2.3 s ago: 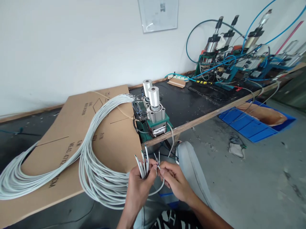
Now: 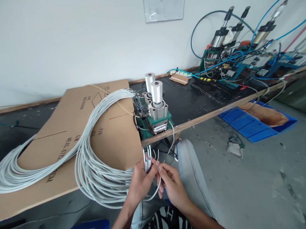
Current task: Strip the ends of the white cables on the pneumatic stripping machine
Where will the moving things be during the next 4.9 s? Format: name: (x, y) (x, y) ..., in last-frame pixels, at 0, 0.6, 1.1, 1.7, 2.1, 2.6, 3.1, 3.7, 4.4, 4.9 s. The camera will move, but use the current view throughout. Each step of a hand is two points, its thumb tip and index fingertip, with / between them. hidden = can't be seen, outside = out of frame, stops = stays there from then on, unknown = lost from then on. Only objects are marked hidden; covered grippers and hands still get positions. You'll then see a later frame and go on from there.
bundle of white cables: (84, 153) (85, 150) (85, 144) (82, 146) (83, 147) (81, 152) (84, 154) stops
single white cable: (159, 182) (161, 160) (159, 145) (157, 143) (158, 144) (160, 153) hidden hidden hidden hidden
single white cable: hidden hidden hidden hidden hidden hidden hidden (161, 182) (168, 185) (165, 186)
left hand: (161, 160)/(156, 168) (141, 145)/(142, 146) (145, 142)/(146, 145) (146, 145)/(148, 147) (146, 148)/(148, 149) (149, 160)/(151, 163) (156, 171)/(158, 174) (158, 164)/(158, 169) (160, 169)/(159, 177) (161, 165)/(160, 172)
right hand: (158, 166)/(155, 180) (163, 152)/(159, 146) (160, 139)/(158, 134) (161, 136)/(157, 132) (161, 136)/(157, 133) (162, 146)/(158, 141) (169, 179)/(163, 174) (160, 169)/(164, 184) (165, 171)/(163, 179) (162, 169)/(164, 182)

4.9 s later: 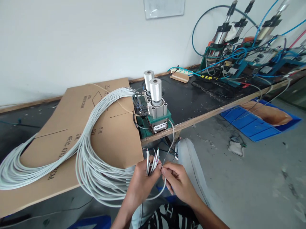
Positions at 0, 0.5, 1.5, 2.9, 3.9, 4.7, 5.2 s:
single white cable: (164, 184) (168, 183) (162, 180) (164, 181) (161, 145) (160, 144) (163, 161)
left hand: (161, 164)/(159, 170) (161, 166)/(160, 172) (159, 160)/(157, 167) (163, 158)/(162, 165) (146, 141)/(147, 144) (147, 143)/(148, 147) (151, 163)/(152, 166)
right hand: (161, 168)/(164, 181) (166, 169)/(166, 178) (161, 162)/(162, 174) (164, 164)/(164, 176) (166, 137)/(160, 132) (165, 135)/(159, 131) (167, 156)/(162, 151)

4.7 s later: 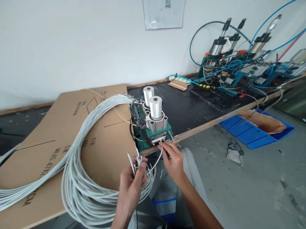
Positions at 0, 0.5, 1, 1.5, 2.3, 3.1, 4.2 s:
bundle of white cables: (72, 165) (70, 169) (70, 171) (71, 172) (74, 170) (74, 170) (75, 166)
single white cable: (159, 158) (163, 178) hidden hidden hidden hidden hidden
single white cable: hidden hidden (155, 189) (154, 209) (160, 212) (158, 206) (161, 168)
left hand: (145, 160)/(146, 161) (149, 183)/(150, 185) (153, 183)/(154, 186) (153, 186)/(154, 194) (150, 194)/(154, 200) (158, 185)/(153, 190) (146, 159)/(144, 166)
right hand: (164, 148)/(158, 143) (167, 172)/(161, 167) (160, 186)/(154, 189) (155, 192)/(154, 204) (158, 195)/(163, 207) (159, 188)/(157, 196) (162, 164)/(160, 159)

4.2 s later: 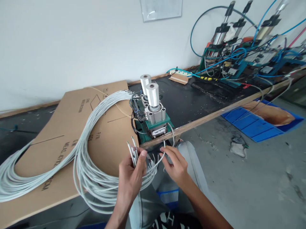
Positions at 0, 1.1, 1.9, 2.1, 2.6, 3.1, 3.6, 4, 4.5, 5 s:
bundle of white cables: (82, 155) (76, 152) (77, 157) (78, 159) stops
single white cable: (162, 158) (157, 146) (160, 157) (163, 169) hidden hidden hidden hidden hidden hidden
single white cable: hidden hidden hidden hidden (156, 175) (157, 191) (159, 189) (157, 185) stops
left hand: (146, 149)/(145, 157) (150, 142)/(149, 150) (149, 158)/(150, 154) (149, 166)/(151, 167) (151, 167)/(152, 171) (155, 174)/(153, 179) (157, 169)/(154, 179) (153, 165)/(150, 175) (155, 164)/(154, 169) (153, 166)/(152, 174)
right hand: (163, 155)/(161, 151) (160, 141)/(156, 135) (163, 152)/(158, 145) (169, 167)/(162, 160) (159, 167)/(154, 174) (154, 176)/(159, 189) (157, 173)/(159, 188) (157, 171)/(154, 182) (155, 171)/(155, 184) (155, 169)/(151, 183)

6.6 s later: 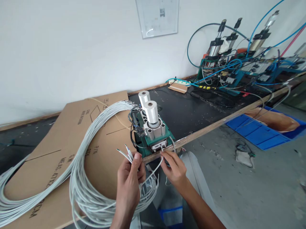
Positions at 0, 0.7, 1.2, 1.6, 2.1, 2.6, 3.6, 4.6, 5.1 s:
bundle of white cables: (78, 170) (78, 170) (75, 175) (75, 181) (74, 183) (72, 185) (76, 182) stops
single white cable: (159, 165) (158, 163) (158, 163) (164, 194) hidden hidden hidden hidden hidden
single white cable: hidden hidden hidden hidden (165, 202) (163, 218) (168, 218) (160, 214) (161, 204)
left hand: (141, 153)/(139, 163) (144, 157)/(141, 159) (145, 162)/(144, 159) (152, 194)/(153, 192) (150, 196)/(153, 195) (158, 187)/(158, 193) (159, 196)/(159, 206) (157, 186)/(155, 193) (159, 179)/(154, 191)
right hand: (164, 158)/(158, 152) (164, 154)/(159, 151) (164, 155)/(159, 152) (171, 189)/(165, 184) (167, 184)/(159, 192) (162, 196)/(159, 209) (166, 198)/(167, 210) (160, 194)/(158, 202) (166, 194)/(160, 191)

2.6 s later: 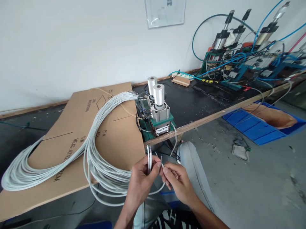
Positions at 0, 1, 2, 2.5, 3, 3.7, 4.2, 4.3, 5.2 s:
bundle of white cables: (90, 152) (92, 152) (93, 150) (93, 150) (95, 145) (93, 144) (92, 150) (92, 149) (94, 150)
single white cable: (164, 183) (168, 185) (161, 181) (162, 174) (163, 149) (162, 147) (165, 159) (167, 167) (160, 166)
left hand: (161, 160)/(160, 166) (161, 169)/(160, 176) (159, 160)/(158, 167) (162, 155)/(157, 165) (140, 136)/(140, 138) (145, 142)/(148, 140) (154, 158)/(155, 159) (154, 163)/(156, 164) (157, 169)/(157, 172)
right hand: (163, 167)/(161, 178) (167, 171)/(167, 180) (162, 167)/(160, 174) (166, 168)/(162, 165) (166, 143)/(162, 138) (166, 140)/(161, 135) (169, 156)/(164, 151) (171, 167)/(166, 160) (159, 163)/(159, 168)

